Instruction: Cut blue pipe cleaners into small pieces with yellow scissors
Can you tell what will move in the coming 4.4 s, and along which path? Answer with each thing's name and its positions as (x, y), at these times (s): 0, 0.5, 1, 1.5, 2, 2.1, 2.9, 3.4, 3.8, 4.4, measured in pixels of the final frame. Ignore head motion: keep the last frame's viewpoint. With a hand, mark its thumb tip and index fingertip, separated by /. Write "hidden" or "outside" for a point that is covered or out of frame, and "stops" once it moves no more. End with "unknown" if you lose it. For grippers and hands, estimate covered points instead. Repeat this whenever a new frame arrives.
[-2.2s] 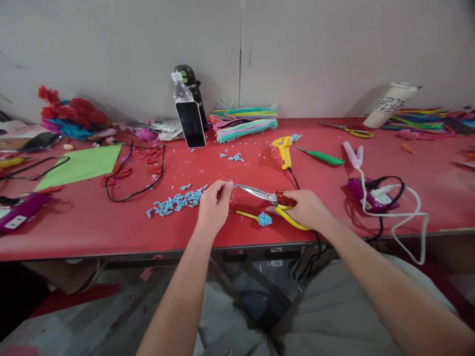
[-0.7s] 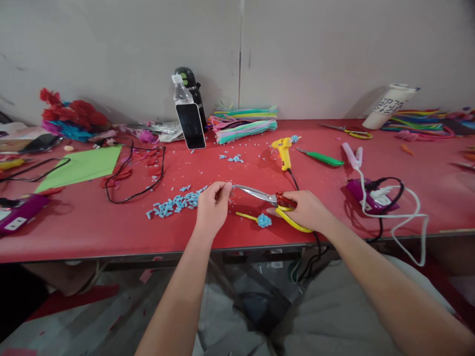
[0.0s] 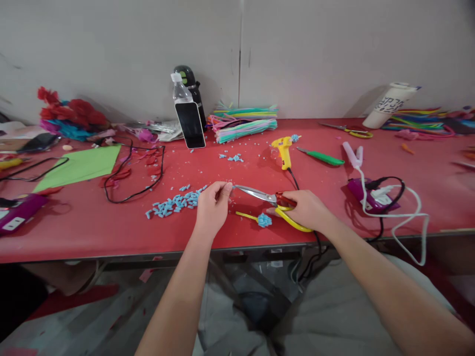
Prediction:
small blue pipe cleaner piece: (234, 186) (234, 186) (234, 186) (234, 186) (234, 186) (234, 187) (233, 186) (234, 186) (205, 186) hidden
left hand: (231, 186)/(233, 194) (231, 186)/(233, 193) (230, 186)/(232, 193) (231, 186)/(232, 193) (230, 187)/(232, 193) (230, 187)/(232, 193) (230, 185)/(232, 192) (231, 186)/(232, 192) (201, 193)/(202, 192) (210, 160)/(212, 159)

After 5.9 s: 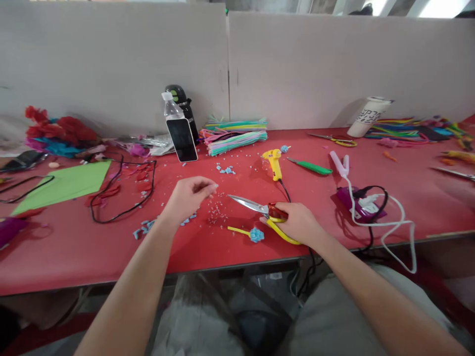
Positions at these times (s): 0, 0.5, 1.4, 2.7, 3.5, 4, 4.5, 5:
small blue pipe cleaner piece: (217, 186) (216, 199) (223, 204) stops
left hand: (217, 187)/(215, 190) (212, 198)/(213, 212) (221, 204)/(216, 217) (220, 204)/(217, 215) stops

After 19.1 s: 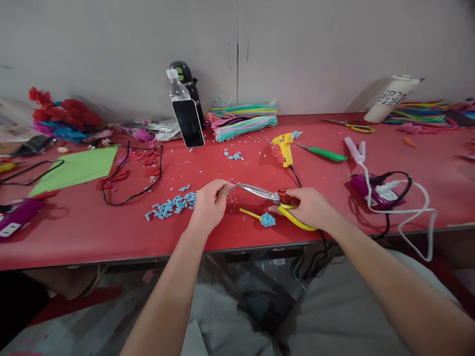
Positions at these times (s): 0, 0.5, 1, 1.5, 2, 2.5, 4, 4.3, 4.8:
yellow-handled scissors: (277, 198) (277, 198) (276, 191) (273, 193) (269, 193) (266, 196) (281, 194) stops
small blue pipe cleaner piece: (235, 185) (236, 185) (200, 178) hidden hidden hidden hidden hidden hidden
small blue pipe cleaner piece: hidden hidden hidden hidden hidden hidden (227, 156) (229, 156) (234, 176)
left hand: (232, 186)/(231, 194) (232, 186)/(232, 194) (198, 181)/(199, 183) (193, 180)/(195, 182) (189, 176)/(190, 180) (193, 179)/(193, 181) (226, 161)/(225, 162) (229, 159)/(229, 161) (233, 176)/(233, 175)
right hand: (275, 209)/(293, 210) (274, 208)/(292, 209) (274, 202)/(290, 203) (272, 201)/(287, 203) (268, 200)/(283, 202) (271, 202)/(280, 203) (284, 201)/(294, 204) (285, 197)/(294, 201) (282, 203)/(292, 204)

